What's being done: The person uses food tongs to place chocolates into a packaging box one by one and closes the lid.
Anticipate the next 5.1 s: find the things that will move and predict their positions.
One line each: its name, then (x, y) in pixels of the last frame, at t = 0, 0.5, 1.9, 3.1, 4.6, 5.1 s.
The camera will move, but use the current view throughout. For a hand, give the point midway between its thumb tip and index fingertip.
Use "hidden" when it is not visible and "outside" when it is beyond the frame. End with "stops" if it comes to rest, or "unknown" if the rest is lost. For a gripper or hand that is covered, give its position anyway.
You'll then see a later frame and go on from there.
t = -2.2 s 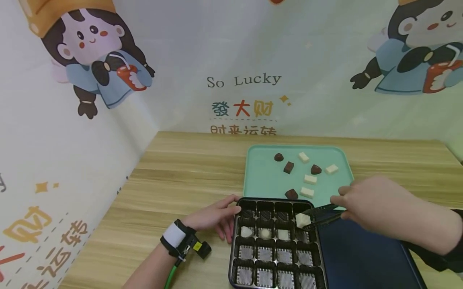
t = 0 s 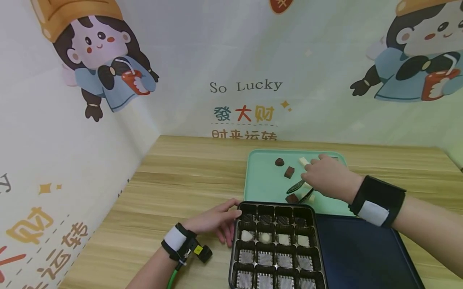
dark green food tongs: (302, 189) (302, 189) (253, 251) (290, 200) (296, 163) (297, 168)
square brown chocolate: (292, 198) (292, 197) (243, 247) (245, 256) stops
rectangular brown chocolate: (289, 172) (289, 172) (289, 172) (289, 172) (288, 173) (278, 170)
right hand: (302, 181) (303, 181) (257, 235) (290, 199) (296, 156) (298, 168)

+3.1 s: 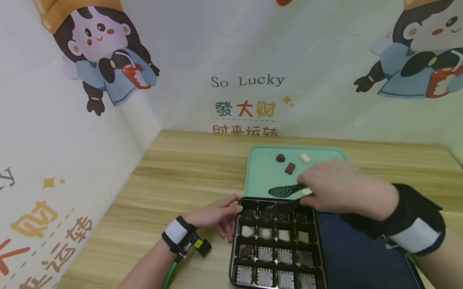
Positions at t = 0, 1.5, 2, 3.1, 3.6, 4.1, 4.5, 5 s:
dark green food tongs: (291, 197) (298, 160) (298, 165) (275, 245) (277, 242) (279, 240) (281, 238) (302, 159)
rectangular brown chocolate: (290, 168) (289, 169) (279, 167) (264, 246) (265, 249) (265, 251) stops
right hand: (292, 196) (297, 152) (299, 165) (285, 229) (257, 235) (245, 231) (281, 221) (301, 162)

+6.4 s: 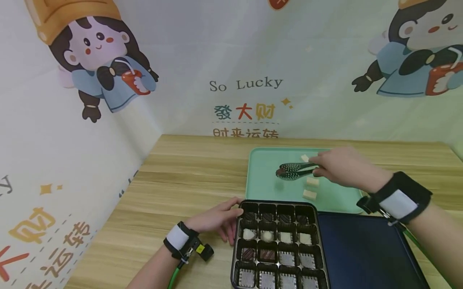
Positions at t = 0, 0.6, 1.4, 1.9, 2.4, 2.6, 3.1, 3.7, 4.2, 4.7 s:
dark green food tongs: (300, 169) (310, 246) (308, 234) (306, 226) (338, 164) (333, 165) (327, 165) (333, 184) (332, 242) (318, 247)
round brown chocolate: (280, 173) (290, 253) (288, 256) stops
heart-shaped brown chocolate: (317, 173) (317, 173) (317, 173) (317, 173) (317, 173) (317, 173) (317, 173) (311, 186) (309, 247) (309, 256)
right hand: (300, 168) (312, 237) (284, 241) (310, 219) (334, 162) (331, 161) (325, 156) (333, 181) (336, 233) (323, 240)

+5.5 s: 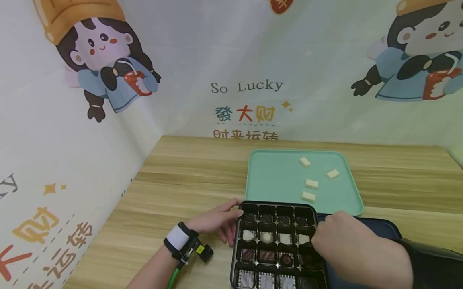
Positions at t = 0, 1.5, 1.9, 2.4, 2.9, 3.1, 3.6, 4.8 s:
dark green food tongs: (310, 249) (310, 222) (308, 203) (321, 229) (323, 217) (325, 214) (314, 235) (321, 190)
right hand: (321, 243) (303, 237) (299, 226) (312, 228) (309, 234) (309, 228) (315, 221) (323, 186)

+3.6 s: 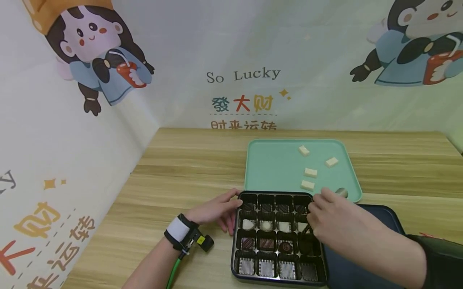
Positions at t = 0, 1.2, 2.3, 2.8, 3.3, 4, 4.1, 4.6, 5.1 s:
dark green food tongs: (313, 224) (320, 179) (261, 247) hidden hidden (275, 212) (294, 187) (324, 166) (320, 165)
rectangular white chocolate: (307, 185) (306, 184) (245, 252) hidden hidden (246, 264) stops
right hand: (314, 211) (322, 176) (270, 231) (247, 248) unknown

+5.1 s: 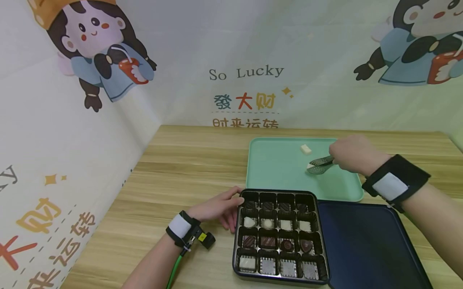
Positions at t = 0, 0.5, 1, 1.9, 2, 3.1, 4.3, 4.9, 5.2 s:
dark green food tongs: (323, 164) (294, 220) (278, 254) (280, 250) (281, 250) (312, 149) (314, 246) (300, 262) (301, 260)
rectangular white chocolate: (311, 167) (275, 227) (268, 259) (266, 262) stops
rectangular white chocolate: (306, 149) (306, 149) (306, 149) (306, 149) (306, 149) (305, 149) (295, 249) (289, 263) (289, 264)
right hand: (323, 163) (297, 211) (290, 242) (274, 246) (289, 231) (315, 148) (320, 239) (307, 248) (289, 251)

